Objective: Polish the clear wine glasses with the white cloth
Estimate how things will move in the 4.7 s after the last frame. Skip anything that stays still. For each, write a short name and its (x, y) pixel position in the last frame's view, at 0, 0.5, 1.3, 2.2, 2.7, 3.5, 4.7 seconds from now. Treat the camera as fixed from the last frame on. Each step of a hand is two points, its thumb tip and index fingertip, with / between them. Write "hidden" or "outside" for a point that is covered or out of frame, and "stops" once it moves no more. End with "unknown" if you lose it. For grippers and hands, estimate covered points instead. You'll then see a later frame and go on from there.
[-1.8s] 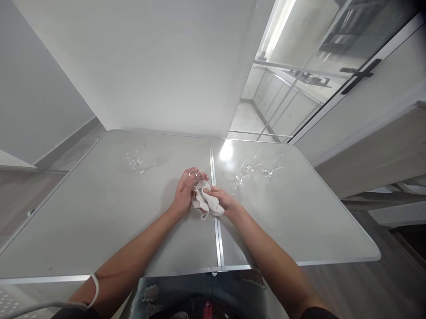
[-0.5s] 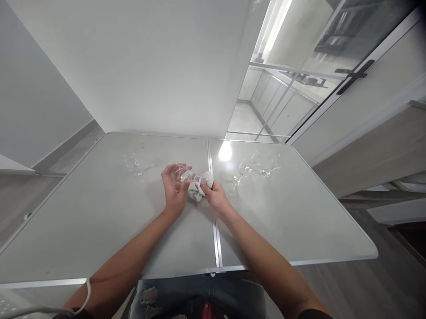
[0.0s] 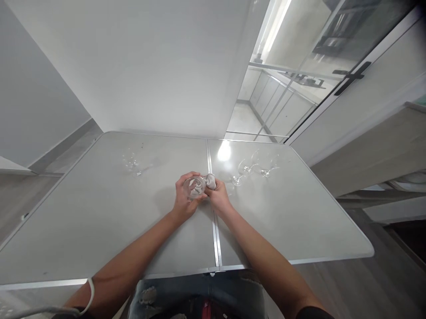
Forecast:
white cloth: (205, 183) (206, 187) (208, 187) (262, 196) stops
clear wine glass: (196, 187) (201, 190) (211, 184) (267, 174) stops
left hand: (206, 196)/(191, 177) (210, 201)/(198, 182) (203, 200)/(197, 174) (188, 192)/(185, 182) (189, 191)/(187, 182) (193, 197)/(189, 184) (189, 197)/(188, 183)
right hand: (201, 185)/(202, 181) (203, 185)/(204, 178) (202, 192)/(200, 190) (262, 179)/(262, 181) stops

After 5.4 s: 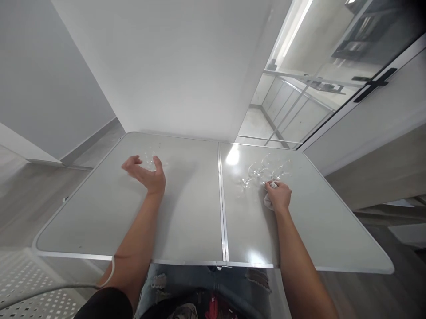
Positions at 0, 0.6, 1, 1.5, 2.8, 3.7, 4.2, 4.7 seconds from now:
white cloth: (268, 200) (269, 201) (272, 202) (242, 180) (217, 182) (217, 181) (225, 178) (226, 177)
clear wine glass: (150, 160) (163, 164) (206, 177) (210, 180) (211, 184) (213, 182) (215, 179) (216, 181)
left hand: (159, 160)/(143, 158) (175, 161)/(160, 152) (209, 183)/(204, 168) (211, 186)/(210, 172) (212, 191)/(212, 177) (211, 188)/(211, 174) (210, 185)/(210, 173) (211, 187)/(213, 177)
right hand: (268, 183)/(268, 185) (263, 184)/(274, 182) (266, 191)/(277, 192) (241, 184)/(242, 183) (224, 182)/(215, 174) (221, 180)/(217, 169) (229, 171)/(228, 162) unknown

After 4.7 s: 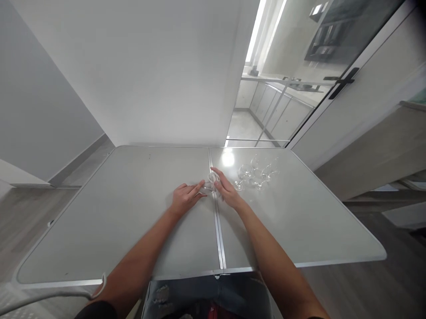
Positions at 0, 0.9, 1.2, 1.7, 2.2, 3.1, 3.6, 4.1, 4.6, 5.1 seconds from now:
white cloth: (216, 182) (217, 180) (215, 180) (202, 189) (215, 195) (213, 185) (196, 182) (195, 188) (194, 193) (191, 199)
clear wine glass: (208, 186) (209, 184) (209, 178) (203, 190) (207, 194) (209, 186) (197, 179) (195, 182) (188, 181) (184, 183)
left hand: (204, 193)/(204, 183) (205, 191)/(201, 178) (200, 188)/(202, 187) (199, 195)/(198, 198) (201, 197)/(201, 196) (201, 194)/(201, 197) (194, 187)/(195, 194) (192, 181)/(185, 182) (186, 178)/(187, 174) (186, 177)/(186, 175)

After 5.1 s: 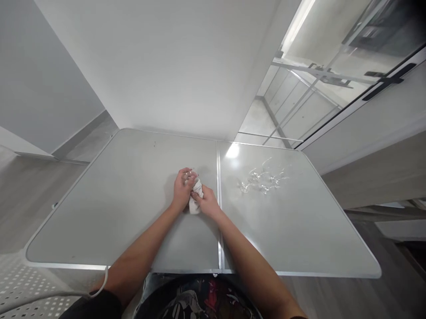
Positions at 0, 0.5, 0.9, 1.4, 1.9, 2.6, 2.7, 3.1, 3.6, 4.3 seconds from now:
white cloth: (196, 197) (197, 194) (203, 187) (208, 180) (214, 181) (205, 182) (201, 186) (215, 186) (217, 187) (260, 221)
clear wine glass: (190, 180) (190, 178) (185, 177) (186, 185) (181, 180) (186, 180) (183, 178) (188, 176) (196, 181) (282, 214)
left hand: (193, 175)/(192, 171) (191, 175)/(190, 169) (181, 177)/(179, 164) (201, 182)/(200, 180) (198, 178)/(196, 176) (200, 177)/(198, 177) (198, 177)/(196, 176) (200, 180)/(199, 179) (203, 183)/(202, 177) unknown
right hand: (193, 191)/(194, 192) (196, 187)/(197, 190) (205, 181)/(201, 182) (203, 182)/(204, 185) (214, 179)/(213, 178) (210, 178)/(201, 175) (208, 179)/(200, 176) (224, 176)/(219, 181) (203, 185)/(204, 179) (263, 202)/(259, 202)

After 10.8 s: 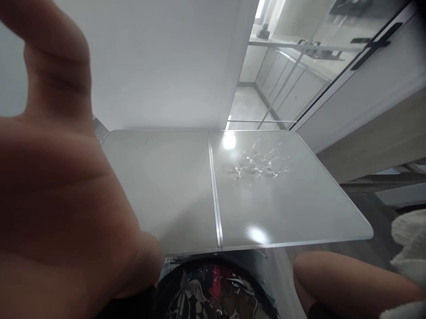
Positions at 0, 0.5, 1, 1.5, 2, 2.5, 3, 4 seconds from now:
white cloth: hidden hidden hidden (308, 194) (254, 192) (254, 187) (177, 185) (243, 205)
clear wine glass: (258, 167) (258, 167) (258, 167) (258, 167) (263, 166) (260, 166) (168, 161) (143, 159)
clear wine glass: (237, 170) (237, 170) (237, 170) (237, 170) (241, 160) (149, 152) (125, 159) (127, 156)

